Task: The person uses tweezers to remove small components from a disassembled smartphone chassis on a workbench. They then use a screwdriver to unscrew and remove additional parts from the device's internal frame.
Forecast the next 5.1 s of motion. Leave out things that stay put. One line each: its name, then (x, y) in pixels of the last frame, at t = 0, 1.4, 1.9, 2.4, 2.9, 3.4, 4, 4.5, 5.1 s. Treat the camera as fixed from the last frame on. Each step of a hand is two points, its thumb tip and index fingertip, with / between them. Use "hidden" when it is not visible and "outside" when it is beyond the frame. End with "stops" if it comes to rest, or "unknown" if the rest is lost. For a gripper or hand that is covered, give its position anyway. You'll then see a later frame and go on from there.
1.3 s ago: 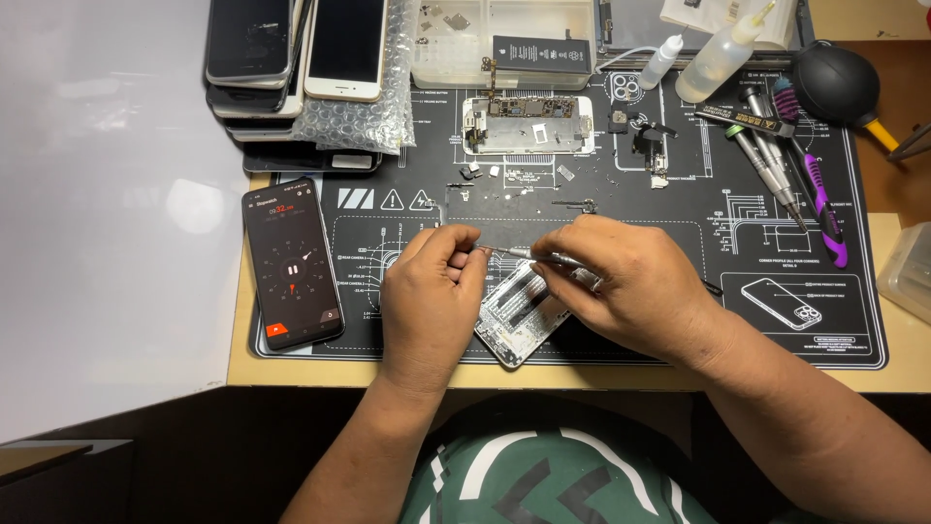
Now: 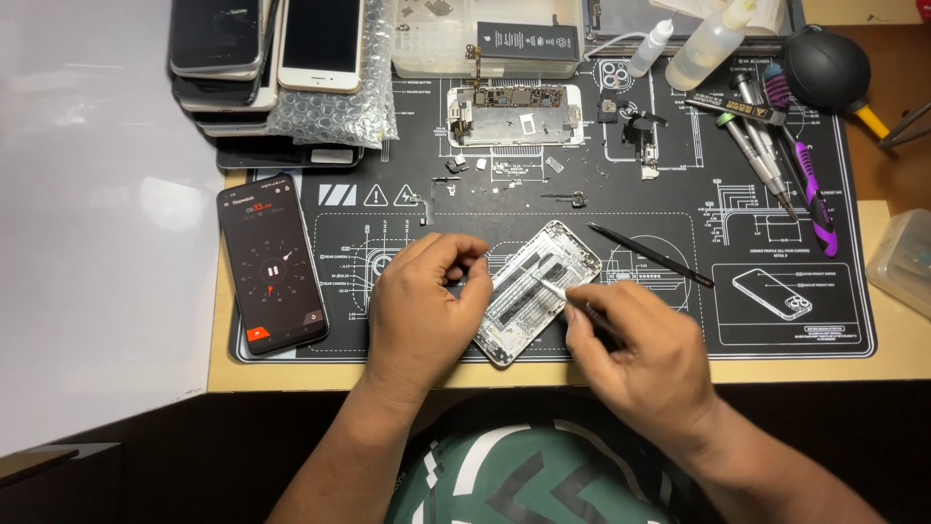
silver smartphone chassis: (537, 293) (550, 291) (550, 291) (550, 293) (549, 293) (548, 293) (541, 291) (521, 293) (519, 286)
silver screwdriver with red cap: (579, 306) (552, 316) (549, 318) (550, 318) (549, 317) (546, 318) (681, 230) (694, 183) (697, 223)
left hand: (474, 265)/(483, 256) (479, 292)/(482, 252) (480, 289)/(481, 256) (480, 287)/(483, 257) (480, 288)/(482, 260) (480, 288)/(482, 262) (553, 347)/(501, 266) (494, 337)/(507, 260) (497, 323)/(492, 193)
right hand: (569, 315)/(569, 297) (549, 327)/(548, 309) (553, 324)/(560, 338) (547, 325)/(555, 337) (543, 326)/(548, 319) (542, 327)/(551, 331) (674, 228)/(678, 201) (692, 192)/(680, 163) (674, 256)/(669, 230)

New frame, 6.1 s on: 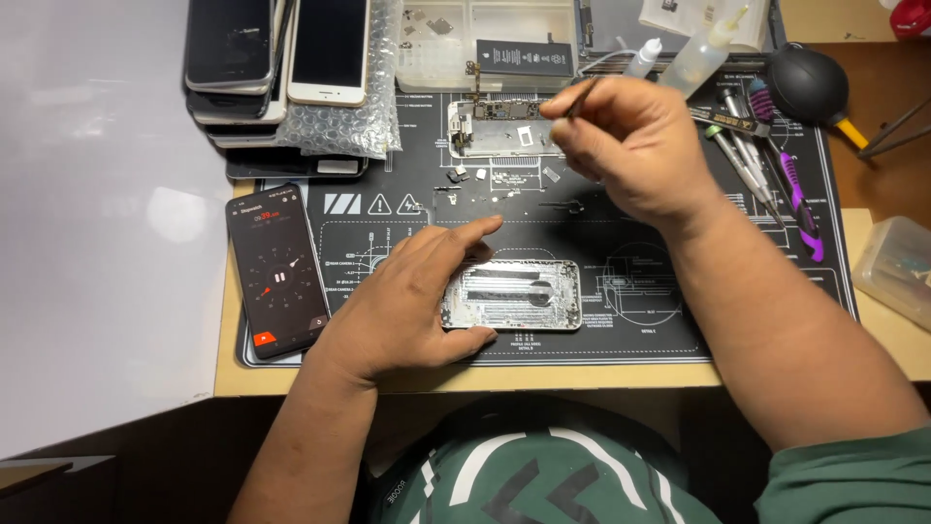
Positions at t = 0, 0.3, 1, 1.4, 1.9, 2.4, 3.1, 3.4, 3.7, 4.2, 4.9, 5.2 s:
black tweezers: (579, 102) (563, 178) (559, 185) (543, 192) (570, 166) (517, 232) (513, 239) (560, 190) (576, 190) (602, 178) (577, 213) (552, 235)
tiny metal bracket: hidden hidden (494, 201) (460, 250) (473, 243) (479, 246) (480, 252) (527, 196) (535, 197) (556, 182) (534, 220) (500, 252)
left hand: (489, 336)/(500, 221) (496, 335)/(492, 216) (455, 248)/(453, 208) (472, 249)/(476, 239) (469, 244)/(472, 240) (475, 247)/(478, 246) (474, 249)/(478, 251) (533, 331)/(517, 237) (532, 333)/(540, 246) (526, 280)/(542, 231) (484, 283)/(456, 238) (494, 341)/(468, 246)
right hand: (559, 131)/(552, 116) (540, 194)/(531, 177) (536, 193)/(524, 191) (517, 216)/(509, 216) (536, 172)/(521, 208) (485, 239)/(488, 242) (495, 251)/(496, 251) (536, 194)/(538, 197) (539, 188)/(543, 192) (564, 169)/(566, 175) (555, 220)/(554, 221) (549, 252)/(543, 242)

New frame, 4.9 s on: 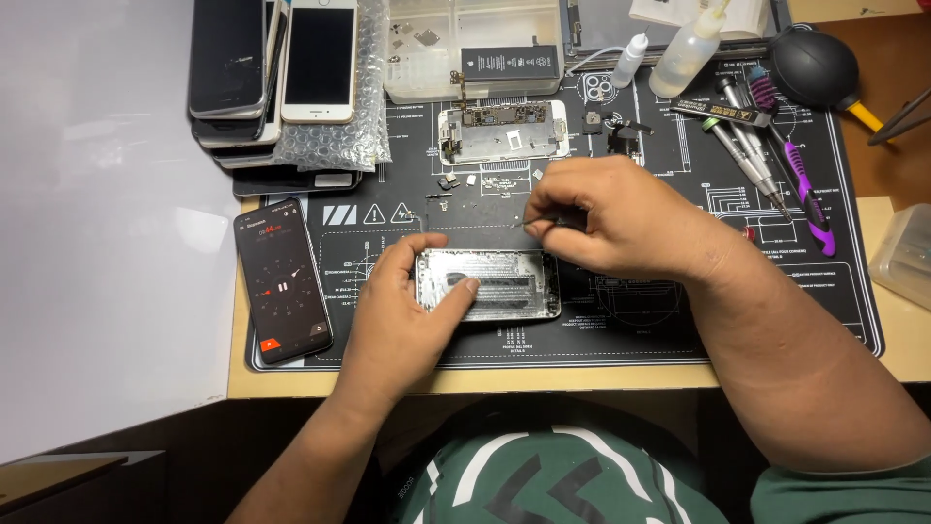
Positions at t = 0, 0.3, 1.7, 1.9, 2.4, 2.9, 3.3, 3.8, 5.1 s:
silver smartphone chassis: (487, 285) (493, 298) (507, 298) stops
black tweezers: (553, 217) (533, 238) (527, 250) (546, 223) (552, 228) (581, 176) (578, 216) (567, 226) (561, 234)
tiny metal bracket: (516, 224) (488, 256) (492, 264) hidden hidden hidden hidden hidden hidden
left hand: (470, 288)/(445, 244) (485, 343)/(456, 252) (499, 267)/(493, 266) (498, 264)/(494, 265) (499, 259)/(494, 263) (500, 261)/(490, 270) (502, 262)/(490, 273) (506, 258)/(494, 266) (500, 260)/(496, 266)
right hand: (537, 223)/(537, 224) (536, 255)/(531, 244) (538, 263)/(526, 256) (548, 232)/(542, 229) (544, 241)/(542, 238) (542, 188)/(520, 221) (536, 233)/(541, 248) (536, 250)/(530, 251) (537, 257)/(532, 261)

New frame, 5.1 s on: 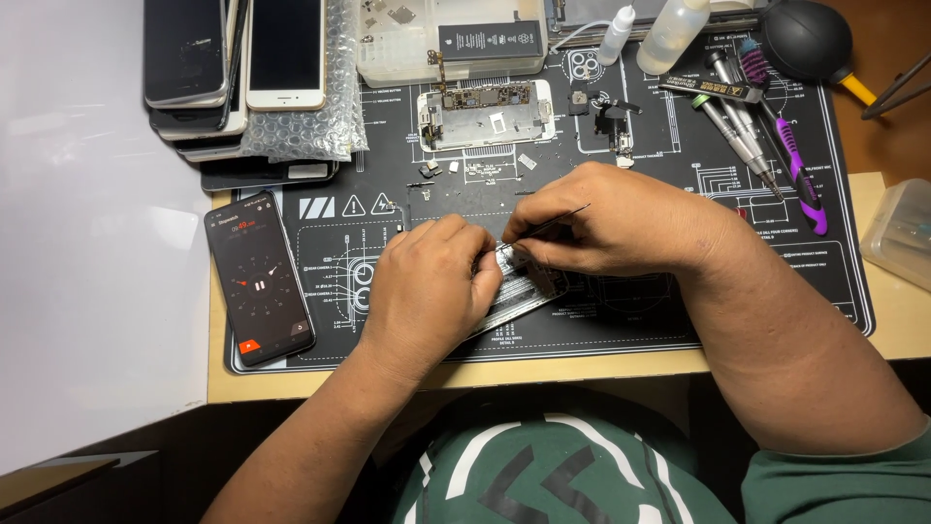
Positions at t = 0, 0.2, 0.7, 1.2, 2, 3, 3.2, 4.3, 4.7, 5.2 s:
silver smartphone chassis: (499, 291) (500, 290) (500, 290) (504, 291) (511, 314) stops
silver screwdriver with red cap: hidden hidden hidden hidden (672, 209) (571, 161) (552, 166) (552, 169) (552, 159) (555, 160)
black tweezers: (548, 224) (548, 223) (550, 204) (582, 177) (560, 243) stops
left hand: (488, 251)/(483, 256) (488, 251)/(481, 256) (485, 253)/(477, 265) (489, 259)/(480, 263) (487, 277)/(482, 287) (492, 271)/(484, 283) (488, 271)/(482, 283) stops
right hand: (525, 246)/(520, 251) (524, 246)/(521, 251) (533, 232)/(533, 244) (596, 242)/(621, 216) (688, 223)/(695, 197) (549, 157)/(545, 167) (536, 171)/(516, 159) (535, 187)/(522, 182) (528, 179)/(516, 182) (531, 179)/(520, 179)

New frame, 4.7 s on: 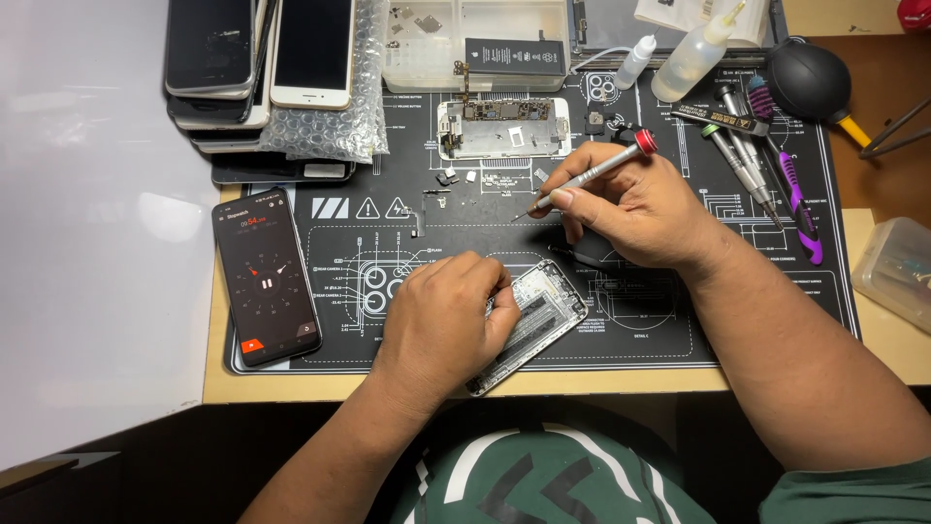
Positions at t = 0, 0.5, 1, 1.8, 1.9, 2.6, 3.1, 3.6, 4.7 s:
silver screwdriver with red cap: (588, 176) (587, 178) (575, 194) (571, 203) (571, 203) (567, 206) (569, 206) (562, 213) (563, 215)
left hand: (502, 285)/(498, 293) (502, 288)/(500, 292) (497, 257)/(492, 243) (493, 253)/(494, 250) (493, 253)/(493, 252) (496, 254)/(489, 252) (495, 263)/(483, 260) (496, 262)/(493, 266) (493, 262)/(491, 261)
right hand: (551, 194)/(538, 195) (554, 194)/(541, 193) (539, 216)/(524, 213) (535, 226)/(521, 222) (537, 228)/(519, 225) (535, 227)/(522, 227) (539, 226)/(524, 226) (535, 234)/(527, 237) (536, 235)/(526, 237)

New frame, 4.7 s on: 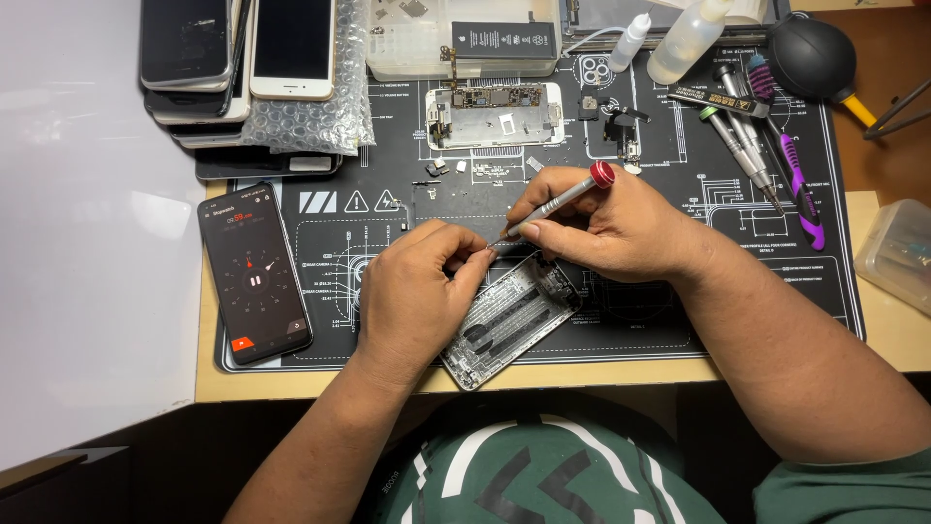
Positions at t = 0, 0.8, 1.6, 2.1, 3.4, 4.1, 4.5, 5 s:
silver screwdriver with red cap: (554, 205) (647, 273) (584, 329) (579, 320) (572, 328) stops
left hand: (485, 254)/(482, 254) (493, 282)/(491, 264) (499, 279)/(501, 282) (498, 278)/(500, 283) (498, 281)/(500, 284) (497, 279)/(496, 283) (495, 282)/(500, 278) (497, 281)/(504, 280)
right hand: (526, 226)/(516, 229) (611, 289)/(588, 266) (577, 337)/(569, 317) (576, 327)/(568, 310) (570, 335)/(556, 320) (553, 354)/(576, 319) (565, 340)/(603, 372) (573, 343)/(592, 350)

